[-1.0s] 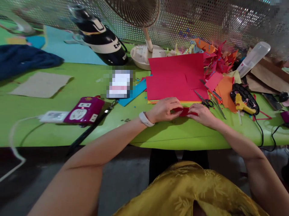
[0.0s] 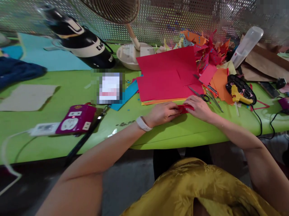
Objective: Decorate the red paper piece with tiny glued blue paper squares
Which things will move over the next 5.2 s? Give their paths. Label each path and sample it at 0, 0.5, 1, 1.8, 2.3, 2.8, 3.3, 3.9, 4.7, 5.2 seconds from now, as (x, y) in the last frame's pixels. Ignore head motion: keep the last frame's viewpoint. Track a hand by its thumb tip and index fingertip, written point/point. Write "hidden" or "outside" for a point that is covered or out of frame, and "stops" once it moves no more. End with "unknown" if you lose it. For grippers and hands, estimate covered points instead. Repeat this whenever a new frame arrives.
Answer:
left hand: (180, 115)/(181, 113) (179, 113)/(181, 111) (175, 113)/(183, 110) (177, 116)/(184, 113) (178, 116)/(182, 113) (180, 123)/(183, 113) (180, 123)/(182, 113) (179, 123)/(183, 113) (180, 124)/(183, 114) (181, 125)/(183, 114)
right hand: (186, 107)/(184, 105) (188, 105)/(186, 106) (189, 104)/(186, 106) (188, 105)/(186, 106) (188, 118)/(186, 112) (187, 120)/(186, 113) (187, 121)/(185, 112) (187, 122)/(184, 115) (187, 121)/(184, 115) (189, 112)/(190, 111)

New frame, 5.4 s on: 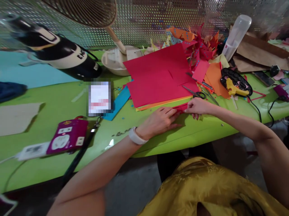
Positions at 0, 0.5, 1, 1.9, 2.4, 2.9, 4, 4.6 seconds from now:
folded red paper piece: (181, 109) (180, 109) (176, 110) (178, 110) (176, 111) (179, 110) (177, 105) (178, 102)
left hand: (180, 126)/(181, 113) (180, 126)/(180, 113) (173, 118)/(166, 121) (181, 115)/(170, 124) (179, 117)/(168, 126) unknown
right hand: (184, 111)/(190, 114) (184, 113)/(189, 115) (182, 113)/(189, 114) (182, 114)/(188, 115) (182, 114)/(189, 114) (185, 113)/(182, 108) (186, 104)/(179, 105) (182, 103)/(180, 102)

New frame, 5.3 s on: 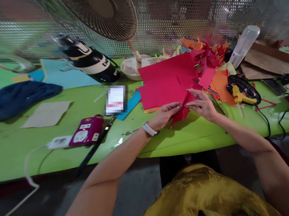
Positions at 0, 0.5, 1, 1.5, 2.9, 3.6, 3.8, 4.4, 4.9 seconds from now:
folded red paper piece: (183, 108) (185, 107) (187, 108) (187, 111) (187, 112) (185, 112) (185, 112) (185, 113) (185, 114)
left hand: (182, 107)/(184, 104) (184, 107)/(183, 107) (185, 111)/(185, 108) (186, 112)/(186, 111) (188, 114)/(188, 113) (187, 113)/(184, 115) (187, 113)/(184, 116) (187, 113)/(185, 113) (188, 114)/(188, 112)
right hand: (188, 107)/(185, 106) (187, 106)/(185, 105) (189, 104)/(187, 104) (187, 107)/(185, 106) (193, 106)/(186, 102) (186, 108)/(185, 98) (186, 108)/(185, 99) stops

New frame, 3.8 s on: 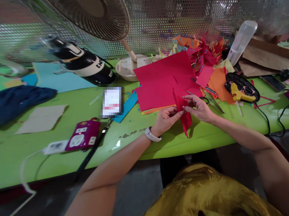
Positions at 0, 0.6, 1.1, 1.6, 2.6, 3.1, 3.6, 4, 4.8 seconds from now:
left hand: (185, 113)/(182, 116) (185, 113)/(183, 113) (186, 114)/(186, 112) (185, 114)/(186, 111) (184, 114)/(186, 111) (183, 113)/(185, 111) (181, 115)/(185, 113) (179, 114)/(181, 115) (182, 110)/(180, 112)
right hand: (184, 108)/(182, 99) (185, 110)/(182, 100) (184, 110)/(182, 101) (184, 108)/(188, 109) (184, 111)/(190, 112) (184, 110)/(189, 111) (184, 110)/(188, 112) (185, 108)/(190, 110) (184, 111)/(188, 109)

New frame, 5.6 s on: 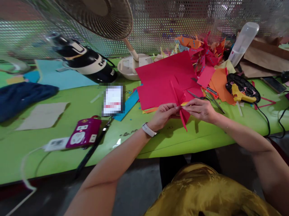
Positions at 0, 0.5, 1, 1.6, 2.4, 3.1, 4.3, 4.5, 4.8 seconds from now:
folded red paper piece: (181, 106) (181, 108) (181, 106) (181, 106) (181, 108) (181, 108) (181, 108) (181, 108) (181, 112)
left hand: (181, 108)/(179, 112) (181, 109)/(178, 113) (180, 108)/(178, 111) (181, 107)/(179, 110) (181, 110)/(178, 112) (183, 109)/(178, 114) (182, 109)/(177, 113) (182, 109)/(177, 113) (183, 114)/(182, 114)
right hand: (188, 111)/(182, 111) (189, 112)/(183, 113) (186, 111)/(185, 104) (187, 109)/(183, 108) (187, 113)/(184, 114) (188, 112)/(185, 111) (187, 112)/(188, 115) (186, 111)/(189, 115) (186, 115)/(188, 117)

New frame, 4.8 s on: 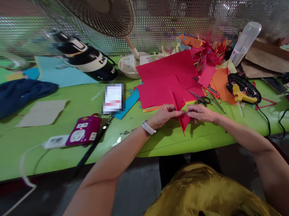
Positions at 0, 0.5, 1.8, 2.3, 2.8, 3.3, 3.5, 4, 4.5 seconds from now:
folded red paper piece: (182, 112) (181, 115) (181, 110) (182, 106) (184, 107) (183, 106) (183, 106) (184, 107) (183, 110)
left hand: (184, 113)/(183, 113) (182, 116)/(181, 116) (178, 108)/(179, 110) (181, 107)/(180, 110) (184, 108)/(183, 108) (183, 107)/(183, 107) (183, 108)/(182, 109) (183, 107)/(181, 110) (184, 111)/(182, 111)
right hand: (186, 114)/(189, 117) (186, 117)/(189, 119) (186, 112)/(189, 115) (187, 103)/(191, 106) (188, 106)/(192, 109) (187, 104)/(192, 109) (187, 105)/(191, 109) (186, 108)/(191, 110) (185, 109)/(190, 112)

